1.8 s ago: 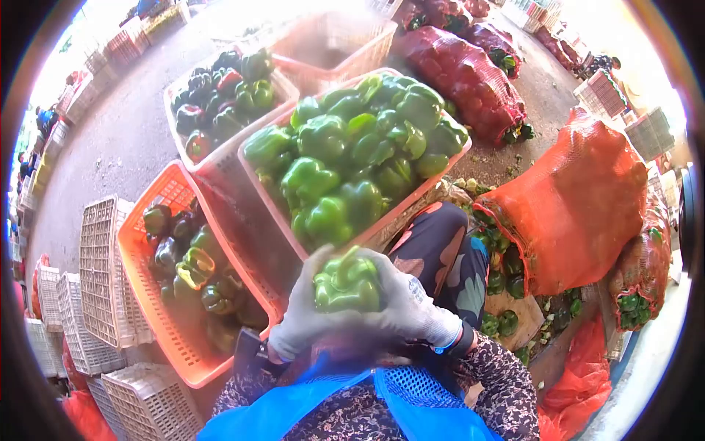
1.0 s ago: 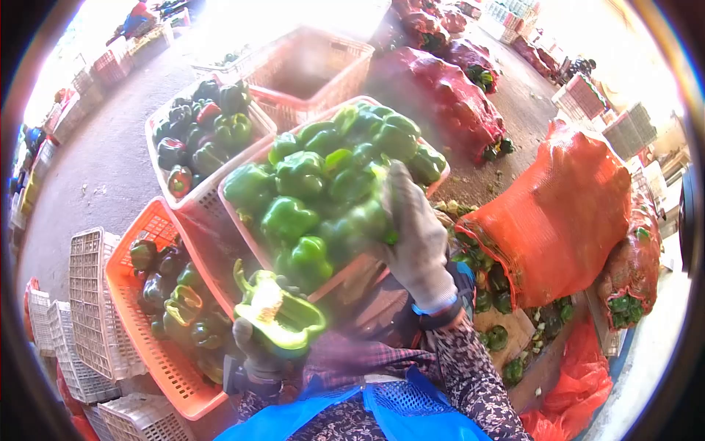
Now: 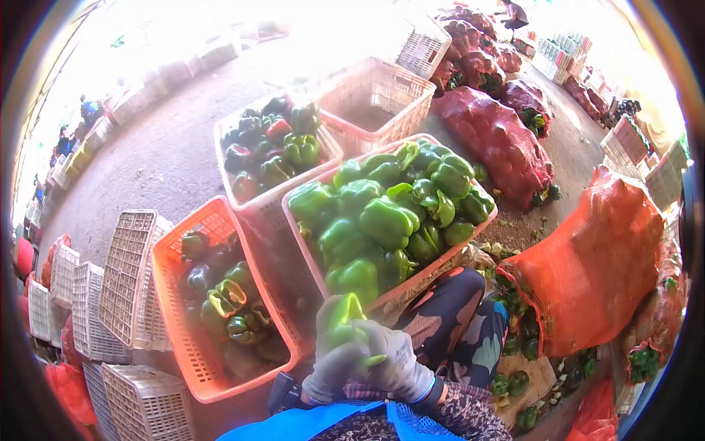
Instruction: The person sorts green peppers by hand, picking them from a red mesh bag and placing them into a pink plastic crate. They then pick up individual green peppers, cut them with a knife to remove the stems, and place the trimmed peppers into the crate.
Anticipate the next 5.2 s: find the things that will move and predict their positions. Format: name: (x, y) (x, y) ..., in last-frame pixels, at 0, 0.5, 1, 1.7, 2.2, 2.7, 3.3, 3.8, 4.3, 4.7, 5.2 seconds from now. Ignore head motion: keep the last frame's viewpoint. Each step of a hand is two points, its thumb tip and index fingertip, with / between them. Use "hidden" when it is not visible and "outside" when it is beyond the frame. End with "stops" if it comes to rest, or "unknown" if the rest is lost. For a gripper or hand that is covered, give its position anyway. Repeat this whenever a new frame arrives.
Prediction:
green bell pepper: (345, 320) (352, 332) (312, 176) (328, 199) hidden hidden hidden hidden hidden hidden hidden
green bell pepper: (525, 419) (525, 419) (525, 419) (525, 419) (525, 419) (515, 414) (503, 407) (476, 340) (439, 337) (437, 339) (418, 320)
small knife: hidden hidden hidden hidden hidden hidden hidden (550, 402) (492, 384) (495, 395) (497, 409)
left hand: (353, 347)/(336, 298) (321, 335)/(368, 312) (324, 202)/(313, 155) (335, 178)/(334, 162) (366, 167)/(368, 158) unknown
right hand: (346, 358)/(351, 323) (362, 355)/(352, 317) (555, 354)/(572, 341) (465, 353)/(474, 342) (495, 418)/(495, 419) unknown

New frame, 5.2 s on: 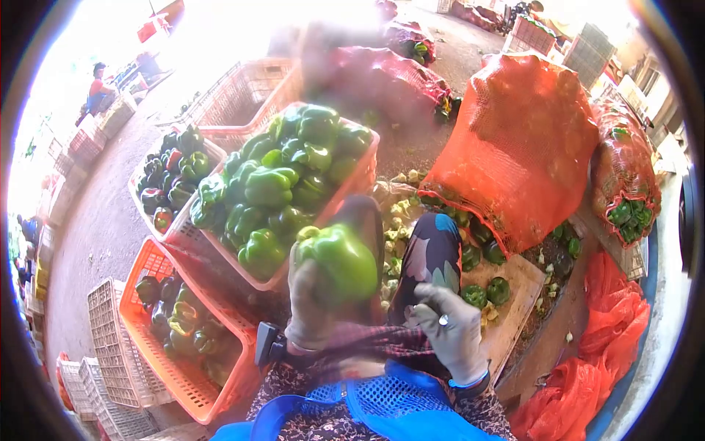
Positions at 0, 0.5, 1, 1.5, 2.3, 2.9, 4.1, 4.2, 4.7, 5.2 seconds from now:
green bell pepper: (336, 265) (397, 299) (455, 236) (446, 248) (428, 271) (395, 252) (486, 313) (475, 316) (257, 214) (257, 169)
green pepper half: hidden hidden (440, 158) (430, 140) hidden hidden hidden hidden hidden hidden
small knife: (427, 316) hidden hidden hidden hidden (432, 123) hidden hidden (439, 166) (391, 110)
left hand: (311, 266)/(325, 234) (408, 317)/(403, 261) (428, 137)/(440, 149) (423, 129)/(428, 139) (300, 115)/(289, 102) (385, 100)/(384, 131) (486, 130)/(482, 154) (458, 122)/(468, 145) (228, 118)/(242, 136) (258, 123)/(237, 110)
right hand: (407, 314)/(415, 283) (411, 321)/(420, 258) (491, 169)/(469, 172) (449, 162)/(432, 177) (421, 164)/(416, 181) (414, 129)/(415, 130) (496, 151)/(471, 175) (483, 139)/(453, 163) (434, 171)/(429, 161) (383, 113)/(385, 113)

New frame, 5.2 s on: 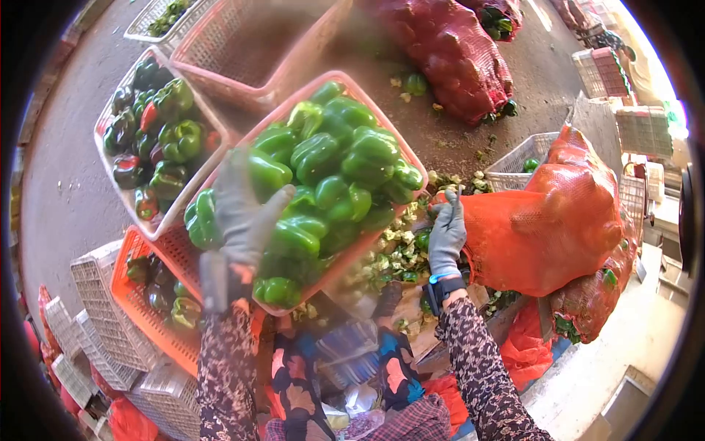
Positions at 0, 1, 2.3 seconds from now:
left hand: (287, 194)/(249, 151) (294, 140)/(276, 115) (269, 129)/(252, 112)
right hand: (447, 204)/(448, 192) (326, 109)/(334, 91) (336, 103)/(338, 90)

